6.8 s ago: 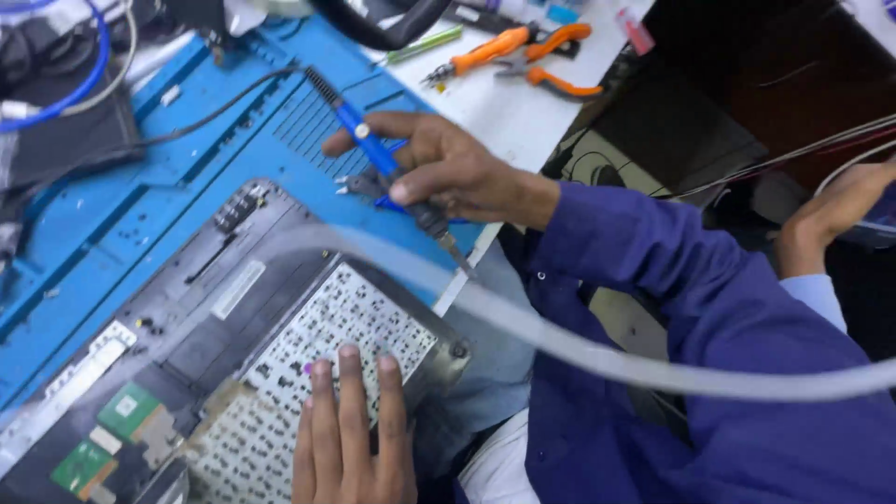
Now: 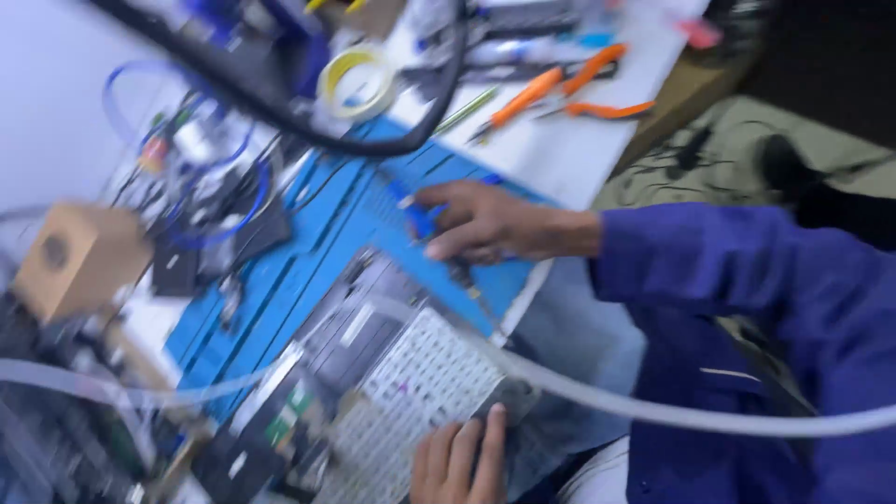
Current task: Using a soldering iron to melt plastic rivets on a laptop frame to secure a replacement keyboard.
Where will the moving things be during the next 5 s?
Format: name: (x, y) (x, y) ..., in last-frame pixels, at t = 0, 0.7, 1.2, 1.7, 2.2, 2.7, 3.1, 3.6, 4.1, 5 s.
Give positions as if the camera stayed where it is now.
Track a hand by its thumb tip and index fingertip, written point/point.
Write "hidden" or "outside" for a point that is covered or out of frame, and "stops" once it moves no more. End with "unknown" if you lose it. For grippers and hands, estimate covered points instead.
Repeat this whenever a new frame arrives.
blue soldering iron: (424, 228) (431, 222) (425, 233) (431, 233) (434, 232) (468, 209) (438, 208) (481, 210) (427, 222) (423, 208)
left hand: (497, 444)/(500, 418) (465, 400)/(451, 371) (457, 380)/(450, 357) (462, 371)/(445, 354) (459, 373)/(444, 349) (442, 374)/(437, 347) (450, 374)/(423, 344) (435, 395)/(425, 353) (489, 409)/(428, 347) (451, 365)/(430, 325)
right hand: (434, 256)/(410, 239) (425, 229)/(420, 216) (419, 235)/(415, 214) (421, 235)/(422, 212) (426, 232)/(424, 210) (462, 207)/(467, 207) (423, 198)/(423, 185) (468, 219)/(456, 198) (415, 222)/(412, 202) (418, 206)/(411, 184)

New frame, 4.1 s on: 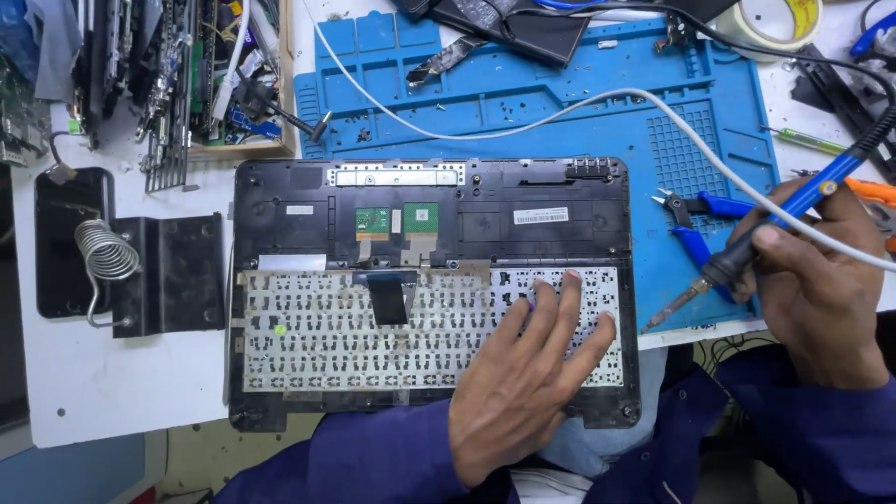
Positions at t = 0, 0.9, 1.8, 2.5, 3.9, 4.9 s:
blue soldering iron: (757, 238) (734, 213) (734, 237) (733, 235) (732, 238) (738, 244)
left hand: (571, 403)/(609, 317) (597, 346)/(615, 298) (600, 348)/(612, 294) stops
right hand: (755, 227)/(766, 208) (738, 208)/(750, 183) (752, 237)/(754, 201) (754, 233)/(753, 204) (749, 228)/(754, 226) (749, 235)/(739, 238)

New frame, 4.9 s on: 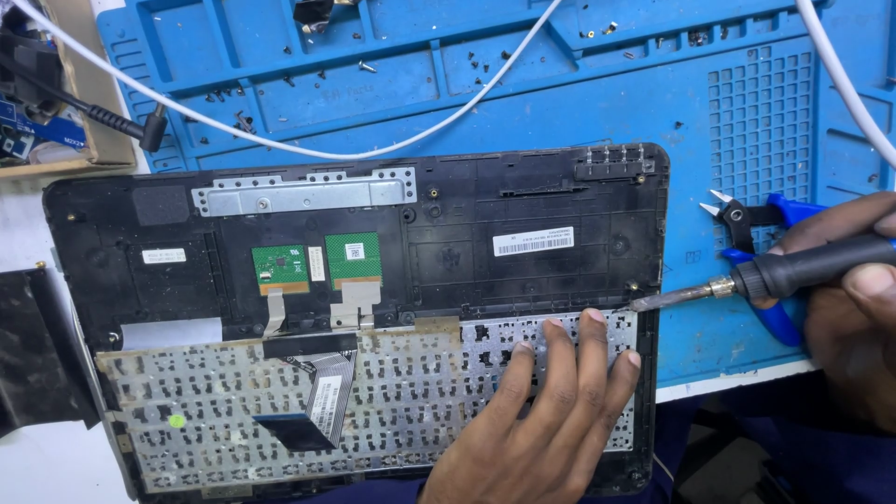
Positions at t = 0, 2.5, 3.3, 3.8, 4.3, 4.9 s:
blue soldering iron: (819, 263) (855, 287) (823, 281) (819, 285) (826, 290) (810, 279)
left hand: (613, 419)/(628, 350) (601, 414)/(627, 393) (609, 422)/(629, 378) (613, 430)/(624, 386) (621, 447)/(626, 389) (617, 444)/(622, 387)
right hand: (843, 257)/(819, 250) (873, 274)/(885, 217) (843, 242)/(871, 203) (826, 273)/(810, 274) (846, 277)/(854, 239) (846, 284)/(844, 232)

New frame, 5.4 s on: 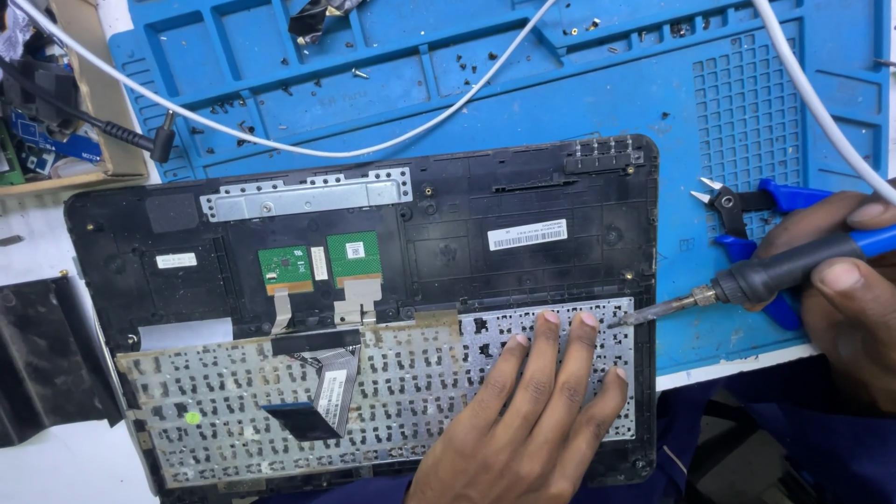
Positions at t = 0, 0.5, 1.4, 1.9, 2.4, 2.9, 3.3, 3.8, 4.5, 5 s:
blue soldering iron: (798, 263) (800, 261) (800, 260) (818, 257) (836, 275) (857, 258) (851, 265) (808, 287) (779, 301) (777, 302)
left hand: (614, 424)/(616, 373) (615, 426)/(615, 373) (614, 428)/(617, 374) (617, 417)/(616, 371) (597, 402)/(605, 338) (571, 446)/(621, 350) (596, 438)/(596, 395) (587, 436)/(609, 392) stops
right hand: (832, 263)/(832, 211) (820, 254)/(812, 226) (831, 256)/(836, 200) (826, 233)/(808, 228) (876, 247)/(866, 213) (890, 241)/outside (882, 252)/outside (838, 284)/(860, 234) (810, 304)/(821, 249) (801, 302)/(792, 268)

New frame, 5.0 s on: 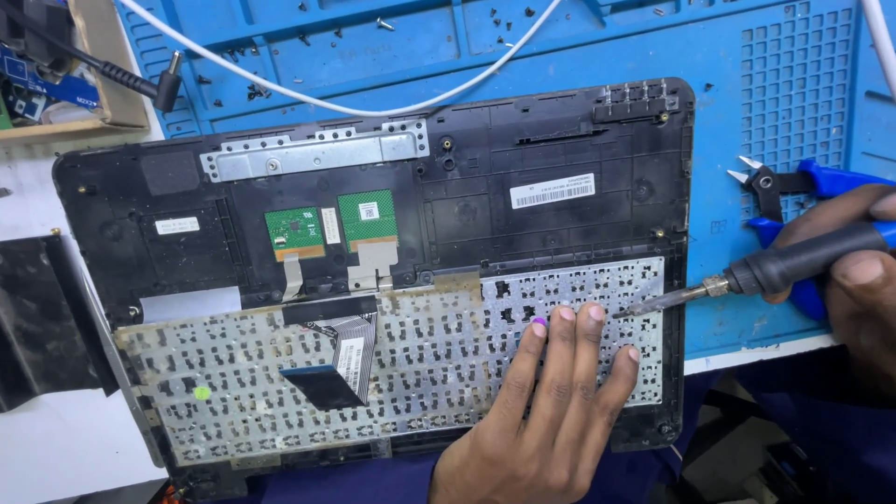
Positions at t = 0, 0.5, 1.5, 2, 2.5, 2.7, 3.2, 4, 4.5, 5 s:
blue soldering iron: (812, 258) (819, 262) (817, 268) (822, 266) (818, 264) (862, 252) (893, 255) (842, 295) (828, 308) (829, 308)
left hand: (620, 401)/(635, 349) (623, 404)/(636, 351) (622, 396)/(631, 350) (623, 397)/(633, 351) (622, 397)/(630, 351) (619, 396)/(626, 333) (614, 373)/(611, 317) (612, 427)/(628, 381) (620, 410)/(624, 368) (624, 436)/(613, 440)
right hand: (839, 255)/(828, 222) (826, 259)/(778, 257) (707, 307)/(691, 265) (838, 265)/(776, 260) (822, 271)/(772, 265) (849, 246)/(849, 251) outside (871, 293)/(892, 245) outside/(886, 227) (846, 306)/(805, 282)

